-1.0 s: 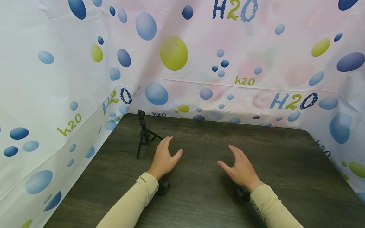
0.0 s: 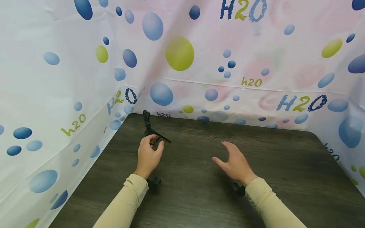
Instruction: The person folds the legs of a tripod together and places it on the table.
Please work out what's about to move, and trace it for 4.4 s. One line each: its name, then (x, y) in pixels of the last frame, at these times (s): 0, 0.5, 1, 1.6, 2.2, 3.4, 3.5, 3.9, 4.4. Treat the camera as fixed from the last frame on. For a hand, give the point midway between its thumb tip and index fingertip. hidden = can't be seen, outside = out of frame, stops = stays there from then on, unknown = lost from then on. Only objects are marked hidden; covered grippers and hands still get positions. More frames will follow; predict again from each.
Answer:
left hand: (159, 139) (146, 139) (143, 144) (144, 145) (144, 145) (146, 146) stops
right hand: (218, 150) (211, 146) (201, 143) (191, 140) (182, 138) (162, 126) (160, 125) (155, 119) (151, 115)

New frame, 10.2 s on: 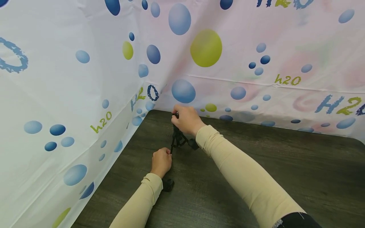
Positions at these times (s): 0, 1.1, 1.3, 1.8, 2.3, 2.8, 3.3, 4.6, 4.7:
left hand: (171, 155) (172, 154) (172, 154) (172, 153) (172, 152) (173, 151) (173, 151) stops
right hand: (172, 116) (171, 116) (171, 116) (171, 116) (171, 116) (171, 117) (171, 116) (184, 143) (184, 142)

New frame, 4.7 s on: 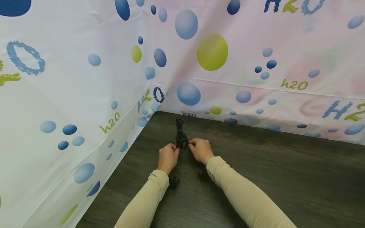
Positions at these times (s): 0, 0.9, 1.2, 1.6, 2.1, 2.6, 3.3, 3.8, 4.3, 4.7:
right hand: (188, 144) (187, 145) (187, 146) (187, 146) (185, 149) (182, 153) (179, 154) (186, 150) (188, 147) (188, 146)

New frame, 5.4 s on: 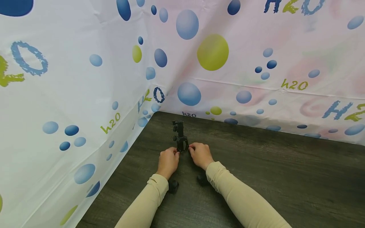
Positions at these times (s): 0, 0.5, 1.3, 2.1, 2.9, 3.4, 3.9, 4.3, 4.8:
left hand: (178, 152) (178, 152) (176, 149) (176, 147) (177, 146) (176, 144) (177, 126) (182, 127) (182, 127)
right hand: (188, 147) (188, 147) (186, 151) (183, 155) (181, 156) (184, 156) (188, 149) stops

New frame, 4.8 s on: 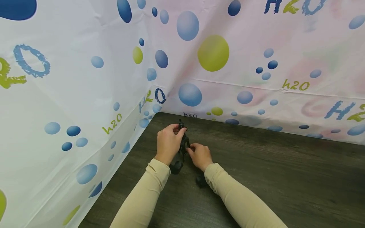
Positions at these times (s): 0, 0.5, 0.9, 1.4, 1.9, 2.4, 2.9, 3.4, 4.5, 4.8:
small black tripod: (184, 139) (184, 140) (184, 140) (183, 138) (181, 137) (182, 139) (183, 140) (184, 142) (186, 146) (185, 147)
left hand: (182, 127) (182, 127) (182, 127) (177, 124) (171, 123) (168, 125) (165, 127) (165, 132) (166, 139) (166, 141)
right hand: (188, 148) (187, 148) (188, 149) (187, 147) (189, 147) (193, 147) (196, 147) (198, 148) stops

